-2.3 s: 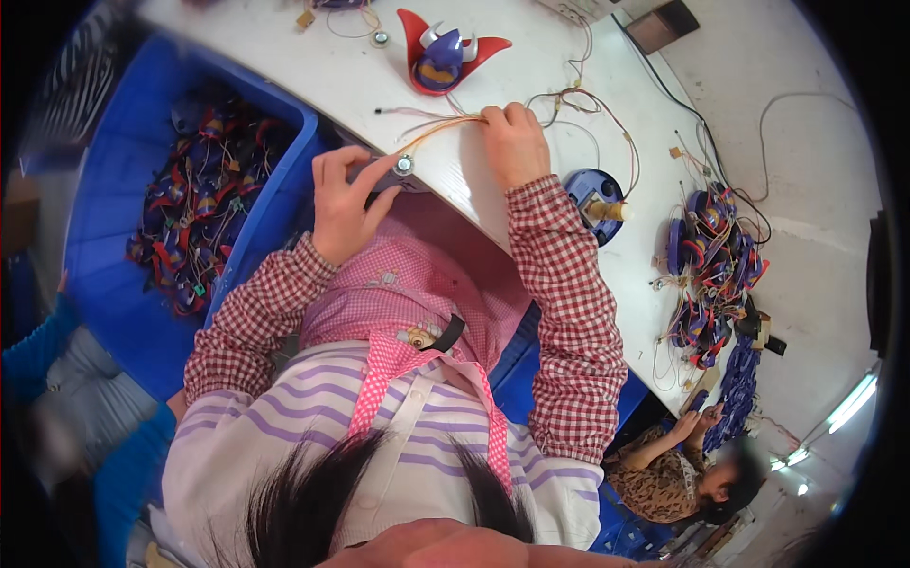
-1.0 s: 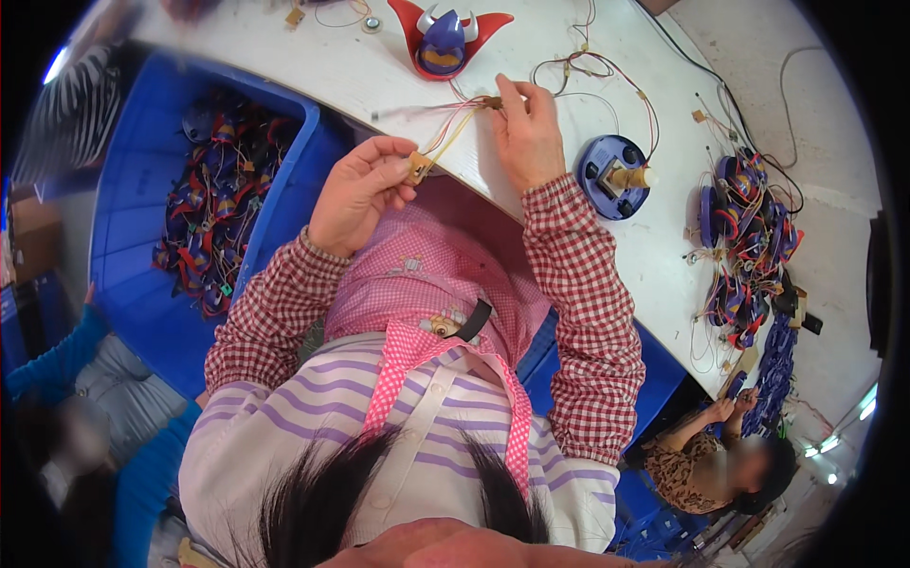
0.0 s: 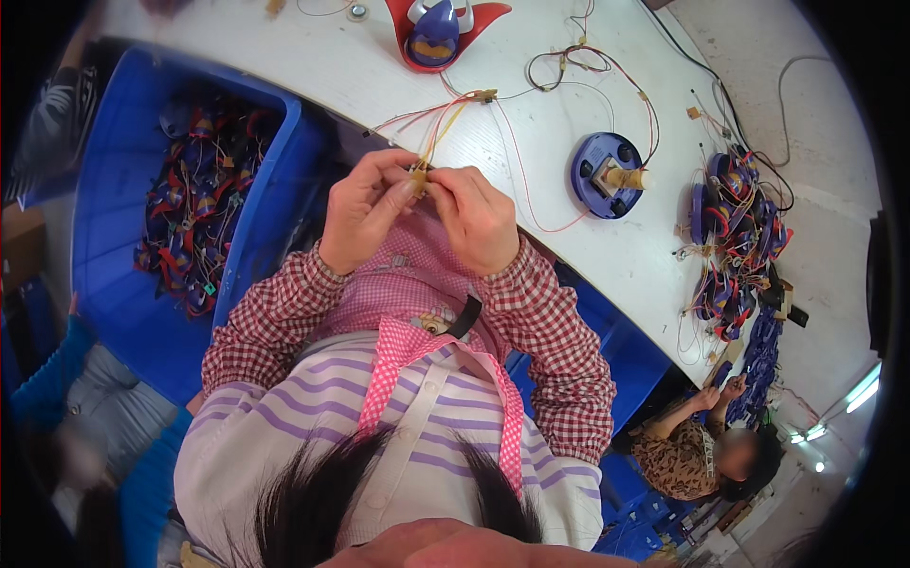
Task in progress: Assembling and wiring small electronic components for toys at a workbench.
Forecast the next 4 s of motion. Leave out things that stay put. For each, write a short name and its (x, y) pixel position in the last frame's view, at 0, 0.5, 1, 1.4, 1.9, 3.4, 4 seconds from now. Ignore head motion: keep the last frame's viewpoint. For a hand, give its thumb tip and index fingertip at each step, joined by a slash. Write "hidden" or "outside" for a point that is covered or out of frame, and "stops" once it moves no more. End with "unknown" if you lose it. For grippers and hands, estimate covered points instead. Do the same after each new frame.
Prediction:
left hand: (410, 188)/(416, 161) (379, 171)/(372, 149) (409, 188)/(410, 170) (394, 176)/(400, 171) (396, 174)/(401, 172) (398, 171)/(401, 166) (399, 181)/(404, 176)
right hand: (434, 192)/(435, 170) (484, 100)/(489, 87) (481, 109)/(488, 101) stops

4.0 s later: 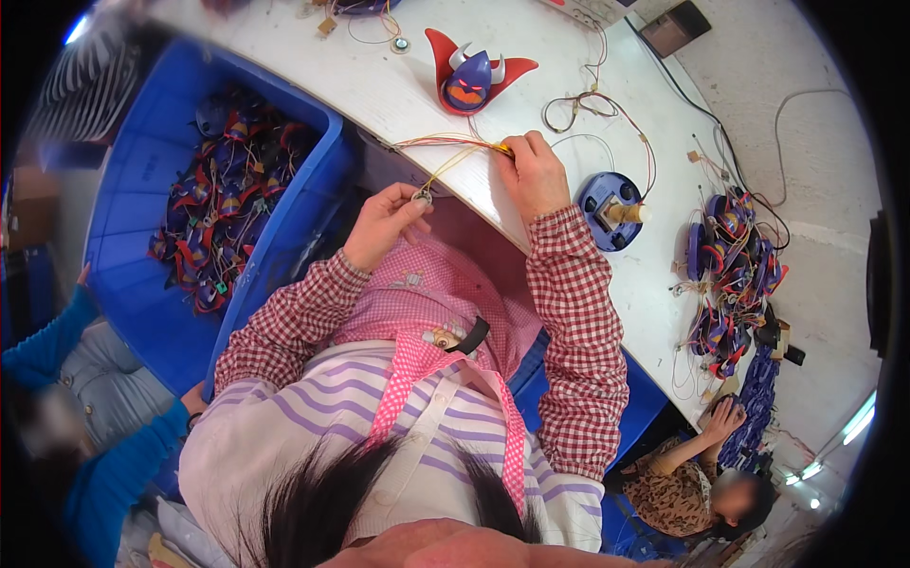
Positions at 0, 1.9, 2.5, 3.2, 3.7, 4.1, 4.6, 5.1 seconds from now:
purple horned toy head with red collar: (468, 80) (468, 80) (468, 80) (468, 80) (468, 80) (468, 80) (456, 75) (534, 102)
round blue toy base: (609, 210) (609, 210) (609, 210) (609, 210) (609, 210) (612, 208) (624, 204) (633, 199)
wire harness with circuit boards and speaker: (469, 146) (461, 145) (469, 150) (460, 151) (460, 151) (460, 151) (460, 151) (533, 182)
taped power test plug with lead: (621, 213) (621, 213) (621, 213) (621, 213) (624, 204) (672, 202) (658, 194) (658, 194)
left hand: (421, 204)/(425, 200) (406, 173)/(409, 169) (439, 206)/(440, 206) (450, 199)/(444, 165) (590, 241)/(612, 171) (596, 236)/(613, 172) (463, 102)/(413, 50) (538, 132)/(534, 80)

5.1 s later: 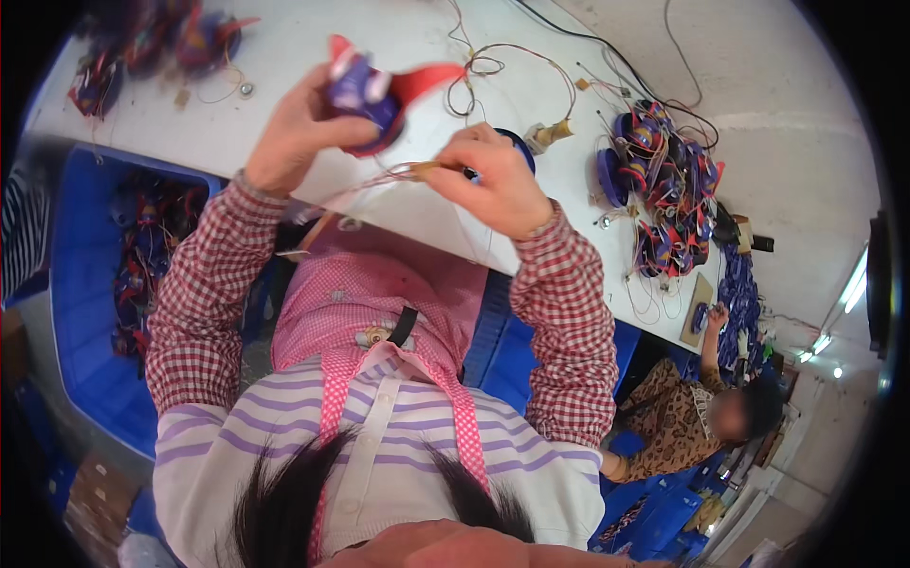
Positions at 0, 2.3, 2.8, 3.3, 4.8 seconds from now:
purple horned toy head with red collar: hidden hidden (630, 172) (630, 161) (700, 224)
round blue toy base: (610, 176) (610, 176) (610, 176) (592, 163) (488, 172)
wire harness with green circuit boards and speaker: hidden hidden (617, 213) hidden (634, 223)
left hand: (372, 129)/(365, 75) (121, 252)/(118, 250) (380, 208)/(396, 177) (593, 157)/(567, 137) (452, 126)/(451, 135)
right hand: (436, 176)/(436, 171) (381, 213)/(387, 177) (638, 229)/(639, 224) (606, 153)/(634, 164) (701, 229)/(691, 218)

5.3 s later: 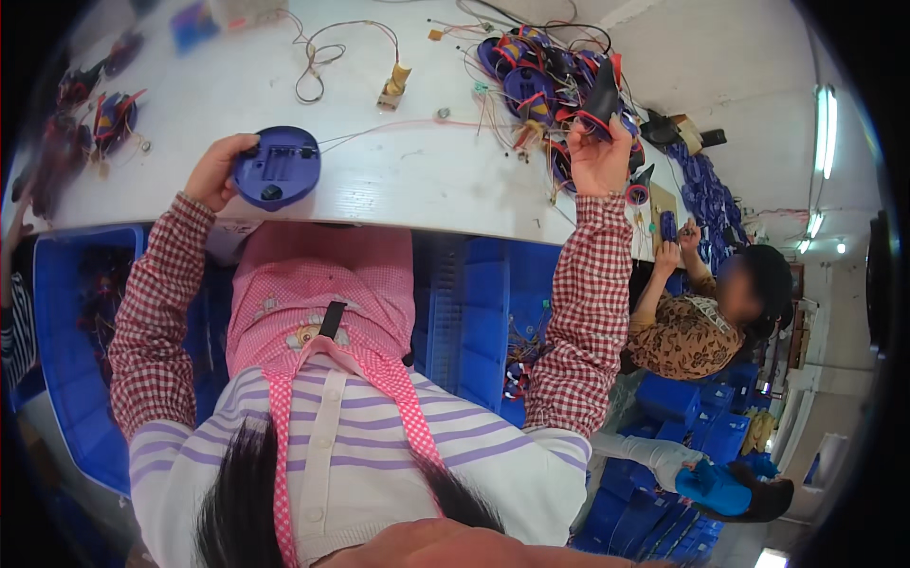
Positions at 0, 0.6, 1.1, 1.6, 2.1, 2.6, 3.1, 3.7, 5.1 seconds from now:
taped power test plug with lead: (394, 88) (394, 88) (394, 88) (394, 88) (394, 88) (408, 87) (397, 93) (338, 132) (326, 143)
purple horned toy head with red collar: (600, 102) (439, 89) (262, 2) (238, 97) (235, 104) stops
round blue toy base: (276, 168) (238, 160) (158, 226) (226, 223) (302, 177) (305, 163) (313, 175) (340, 147) (333, 142)
wire harness with green circuit boards and speaker: (518, 138) (354, 178) (249, 57) (283, 73) (268, 60) stops
left hand: (249, 138)/(251, 150) (206, 144)/(217, 142) (128, 229)/(138, 218) (198, 226)/(210, 224) (271, 169)/(279, 169) (285, 203)/(285, 201) (308, 138)/(311, 127) (309, 141)/(306, 130) (311, 146)/(304, 140)
right hand: (615, 124)/(594, 112) (488, 116)/(440, 87) (256, 31)/(285, 13) (243, 130)/(279, 96) (409, 93)/(447, 65) (394, 80)/(414, 76) (402, 72)/(403, 79) (331, 140)/(332, 121) (331, 161)/(325, 140)

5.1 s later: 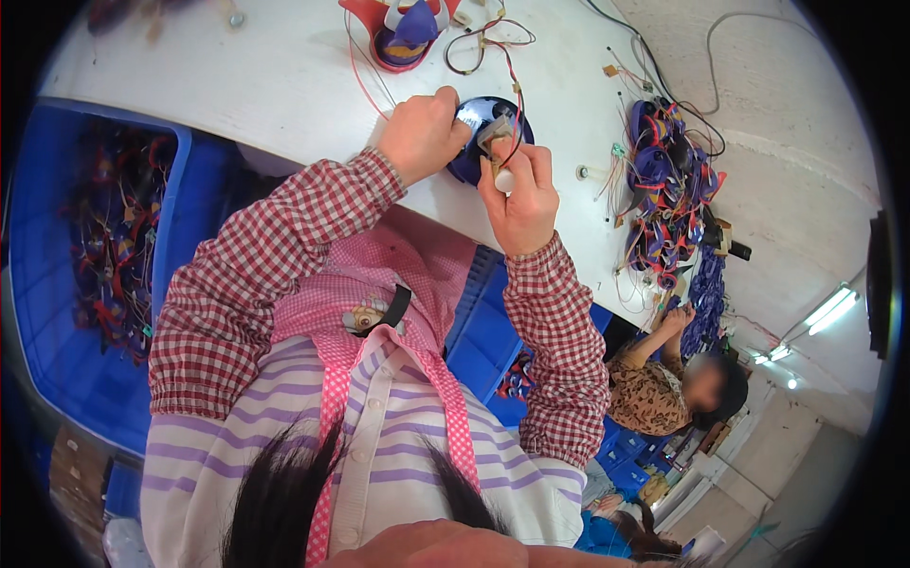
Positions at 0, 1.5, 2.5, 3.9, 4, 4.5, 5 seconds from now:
purple horned toy head with red collar: (407, 31) (407, 31) (407, 31) (407, 31) (407, 31) (407, 31) (386, 1)
round blue toy base: (488, 138) (500, 154) stops
wire harness with green circuit boards and speaker: outside outside outside (292, 91) (293, 90) (297, 90) (344, 85)
left hand: (455, 122)/(445, 107) outside (328, 12)/outside (309, 91)/(304, 82) (309, 92)/(305, 80) (273, 58)/(258, 35) outside
right hand: (486, 166)/(497, 145) (572, 61)/(572, 49) outside (293, 179)/(302, 166) (301, 176)/(310, 163) (307, 171)/(317, 159) (317, 205)/(323, 194)

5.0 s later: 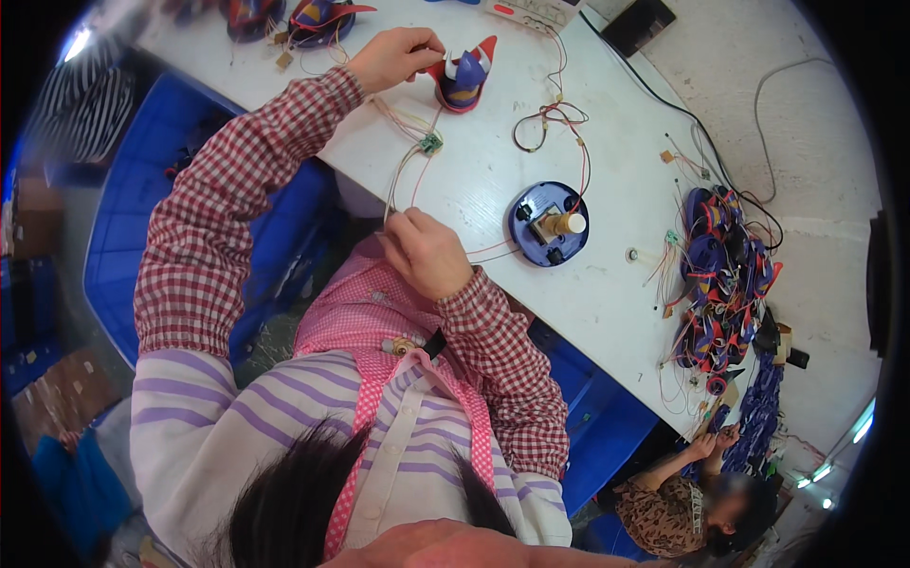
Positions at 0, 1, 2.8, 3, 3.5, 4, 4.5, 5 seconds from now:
wire harness with green circuit boards and speaker: (424, 143) (414, 147) (409, 155) (409, 154) (399, 154) (393, 164) (398, 163) (396, 156)
left hand: (439, 60)/(438, 55) (361, 151)/(365, 142) (397, 192)/(384, 204) (397, 192)/(387, 204) (353, 182)/(364, 179) (348, 198)/(354, 187) (353, 198)/(357, 188) (356, 192)/(359, 183)
right hand: (385, 237)/(392, 228) (449, 207)/(447, 205) (395, 220)/(400, 206) (393, 218)/(400, 205) (439, 149)/(453, 144) (428, 145)/(444, 154) (427, 149)/(443, 156) (420, 152)/(440, 155)

